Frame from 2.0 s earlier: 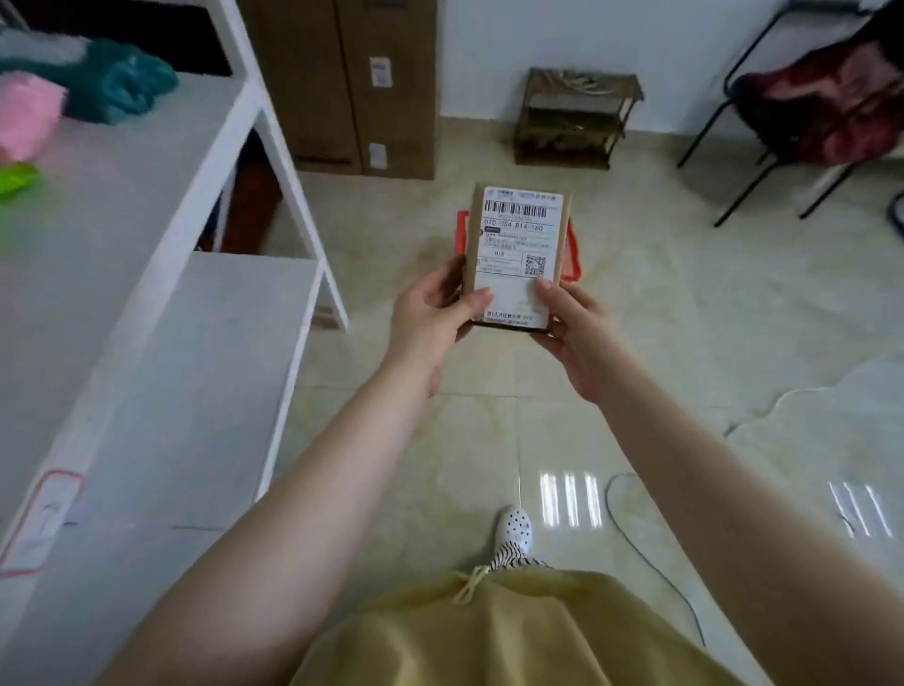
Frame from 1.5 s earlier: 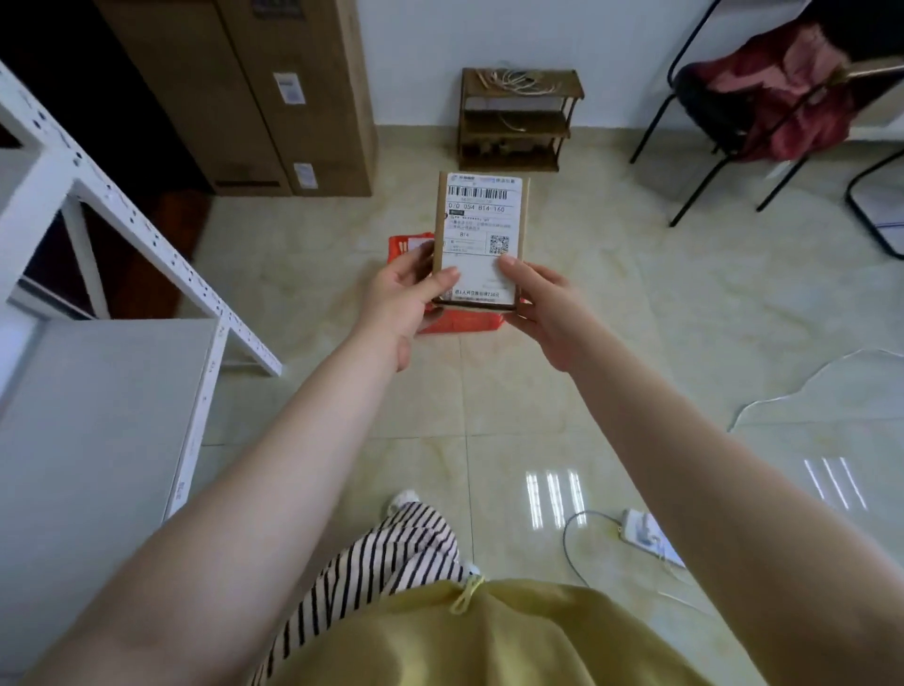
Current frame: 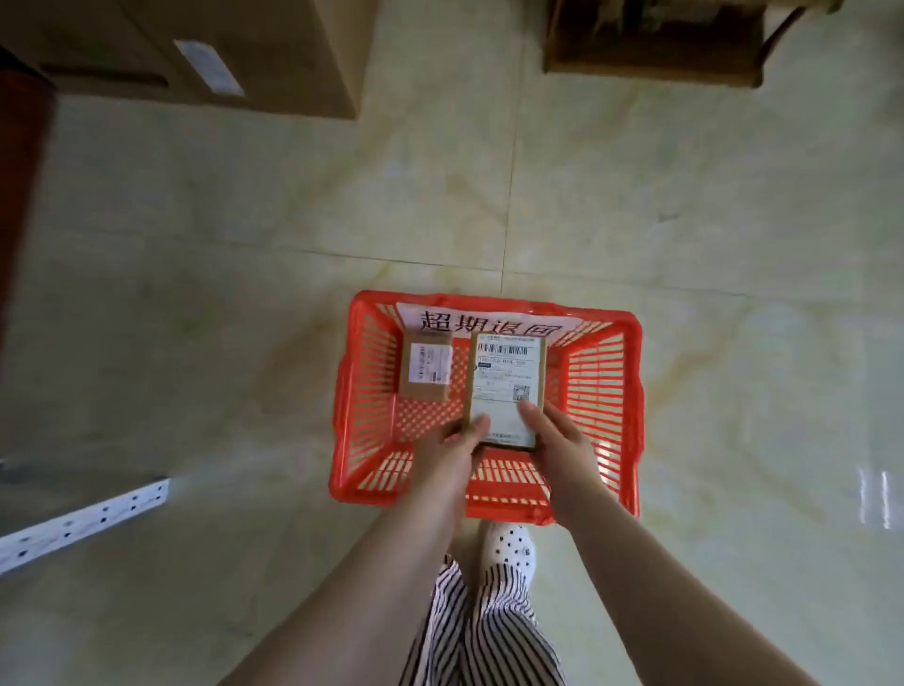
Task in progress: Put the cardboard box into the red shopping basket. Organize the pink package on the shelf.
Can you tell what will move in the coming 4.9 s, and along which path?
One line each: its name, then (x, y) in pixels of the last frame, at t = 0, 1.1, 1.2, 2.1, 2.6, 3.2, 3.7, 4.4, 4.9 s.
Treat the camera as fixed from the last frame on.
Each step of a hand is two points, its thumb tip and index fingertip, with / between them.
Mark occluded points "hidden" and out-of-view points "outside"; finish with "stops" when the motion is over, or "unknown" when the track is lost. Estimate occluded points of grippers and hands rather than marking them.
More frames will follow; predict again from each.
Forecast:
small cardboard box with white label: (506, 390) (475, 368) (474, 368) hidden hidden hidden hidden hidden hidden
left hand: (491, 416)/(488, 418) (465, 387)/(455, 400) (462, 388)/(454, 408) unknown
right hand: (517, 408)/(526, 401) (481, 382)/(504, 381) (479, 386)/(510, 385) unknown

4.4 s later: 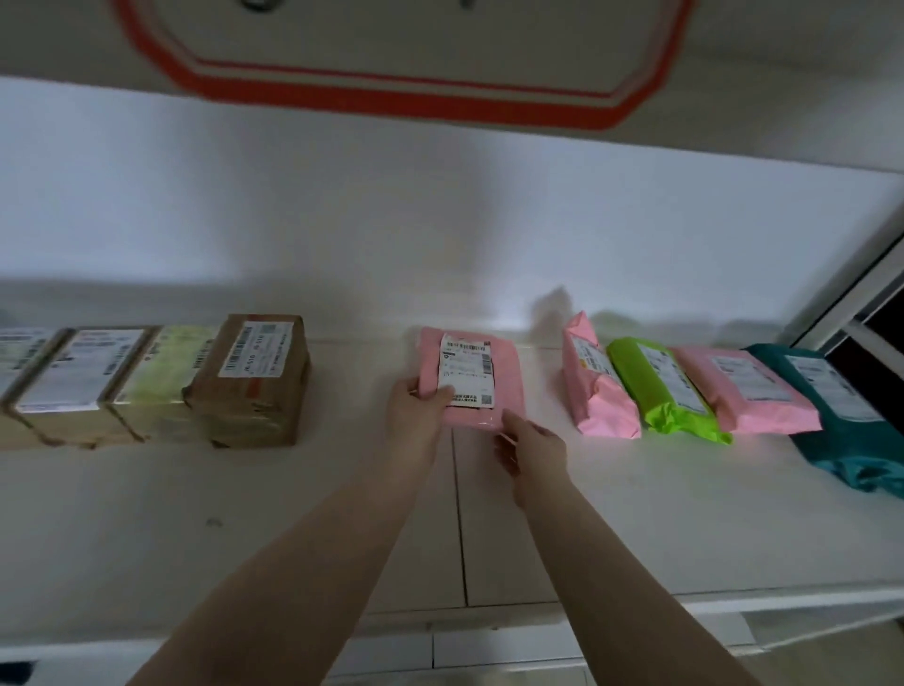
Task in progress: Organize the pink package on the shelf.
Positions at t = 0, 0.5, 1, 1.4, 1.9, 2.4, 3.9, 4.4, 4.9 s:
flat pink mailer package: (470, 376) (377, 380) (373, 377) (379, 377) (330, 401) (327, 405) (509, 448) stops
puffy pink mailer with yellow-marked label: (597, 379) (597, 379) (597, 379) (597, 379) (597, 379) (597, 379) (523, 355) (487, 404) (470, 411)
left hand: (449, 395)/(443, 384) (359, 423)/(350, 407) (361, 423)/(353, 403) (368, 424)/(368, 426) (344, 425)/(370, 445) (365, 431)/(401, 466) (505, 384)/(508, 381) (440, 375)/(437, 369) (425, 367)/(426, 367)
right hand: (503, 417)/(503, 423) (405, 429)/(411, 418) (404, 432)/(418, 411) (417, 422)/(422, 412) (377, 423)/(382, 426) (394, 415)/(406, 444) (580, 394)/(581, 419) (547, 372)/(527, 359) (532, 389)/(521, 384)

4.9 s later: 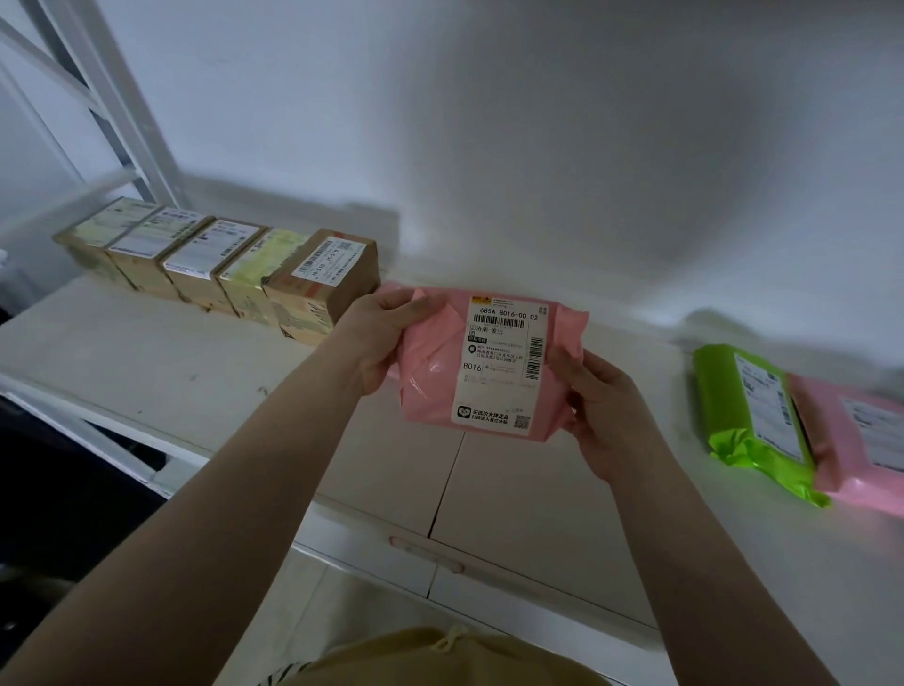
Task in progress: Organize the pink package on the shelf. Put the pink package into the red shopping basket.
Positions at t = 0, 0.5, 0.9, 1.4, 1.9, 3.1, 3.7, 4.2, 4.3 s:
puffy pink mailer with yellow-marked label: (489, 362) (483, 359) (484, 378) (574, 671) outside hidden outside outside outside
left hand: (442, 300)/(448, 303) (432, 291)/(441, 304) (457, 325)/(458, 318) (558, 595)/(578, 581) outside unknown
right hand: (548, 353)/(538, 345) (544, 344)/(533, 341) (544, 368)/(532, 367) outside outside unknown

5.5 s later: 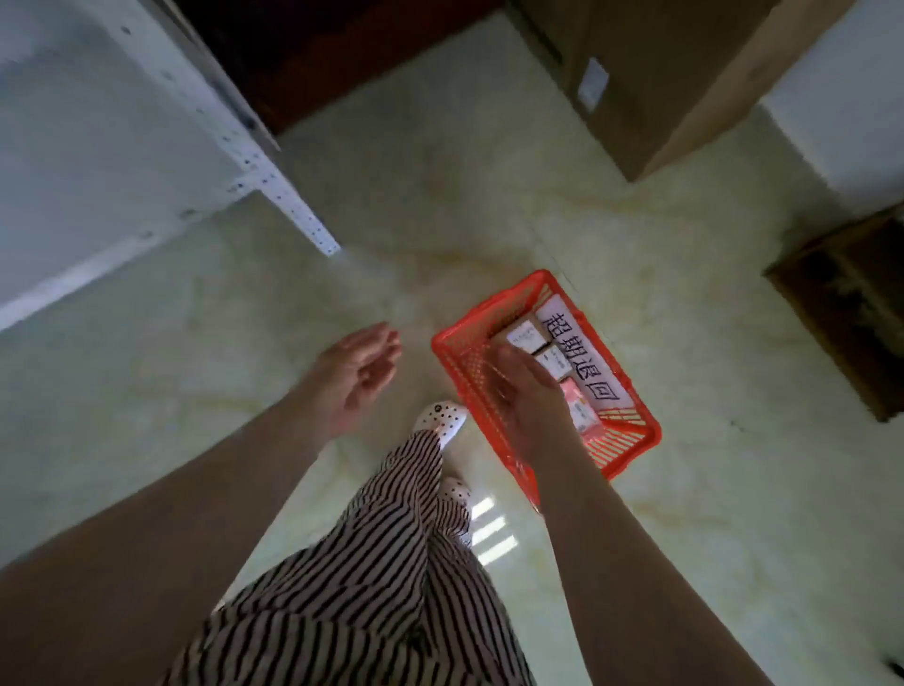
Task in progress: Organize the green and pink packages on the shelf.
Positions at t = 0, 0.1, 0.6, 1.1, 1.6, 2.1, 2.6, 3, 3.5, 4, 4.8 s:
left hand: (387, 334)/(394, 329) (277, 347)/(282, 337) outside unknown
right hand: (495, 355)/(486, 352) (417, 334)/(408, 326) outside outside unknown

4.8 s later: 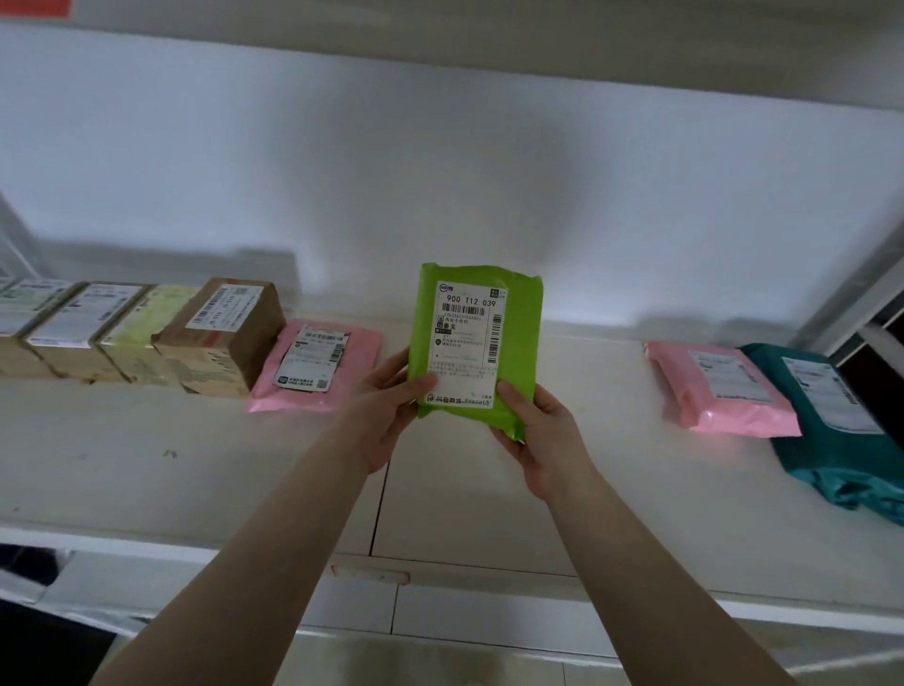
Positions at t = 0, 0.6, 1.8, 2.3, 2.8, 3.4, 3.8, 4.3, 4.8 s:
lime green mailer package: (475, 348) (462, 344) (421, 372) (408, 369) stops
rectangular pink mailer package: (722, 388) (722, 388) (722, 388) (722, 388) (722, 388) (718, 385) (679, 369) (594, 360) (530, 359)
left hand: (434, 385)/(432, 350) (420, 379)/(417, 349) (401, 369)/(370, 347) (485, 347)/(470, 321) (690, 381)/(652, 398) (719, 383)/(691, 396) (676, 385)/(654, 385) (580, 401)/(569, 389) (501, 387)/(492, 384)
right hand: (497, 385)/(498, 373) (484, 381)/(484, 369) (447, 383)/(472, 382) (522, 368)/(512, 377) (757, 407)/(747, 431) (752, 397)/(733, 408) (711, 402)/(693, 405) (635, 405)/(626, 385) (565, 411)/(560, 386)

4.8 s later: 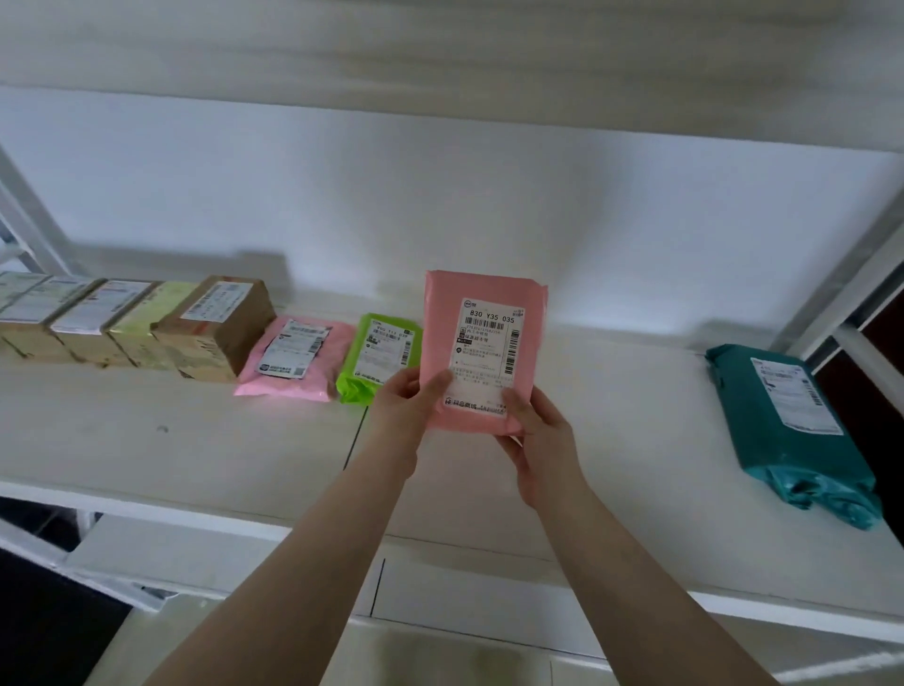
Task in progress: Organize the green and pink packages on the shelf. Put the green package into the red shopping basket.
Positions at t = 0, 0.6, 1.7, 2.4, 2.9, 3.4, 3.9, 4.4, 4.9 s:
rectangular pink mailer package: (480, 351) (480, 336) (474, 358) (480, 378) (463, 372) stops
dark teal green mailer package: (791, 429) (791, 429) (791, 429) (791, 429) (791, 429) (776, 420) (694, 385) (589, 340) (516, 346)
left hand: (446, 374)/(441, 372) (441, 363)/(436, 356) (440, 357)/(425, 360) (462, 371)/(440, 356) (646, 364)/(630, 360) (785, 400)/(760, 420) (711, 380)/(682, 387) (582, 343)/(567, 331) (492, 360)/(477, 330)
right hand: (503, 397)/(503, 375) (495, 382)/(497, 360) (497, 378)/(494, 376) (508, 381)/(505, 395) (726, 376)/(731, 393) (827, 418)/(853, 437) (734, 405)/(745, 400) (622, 362)/(635, 355) (539, 378)/(564, 358)

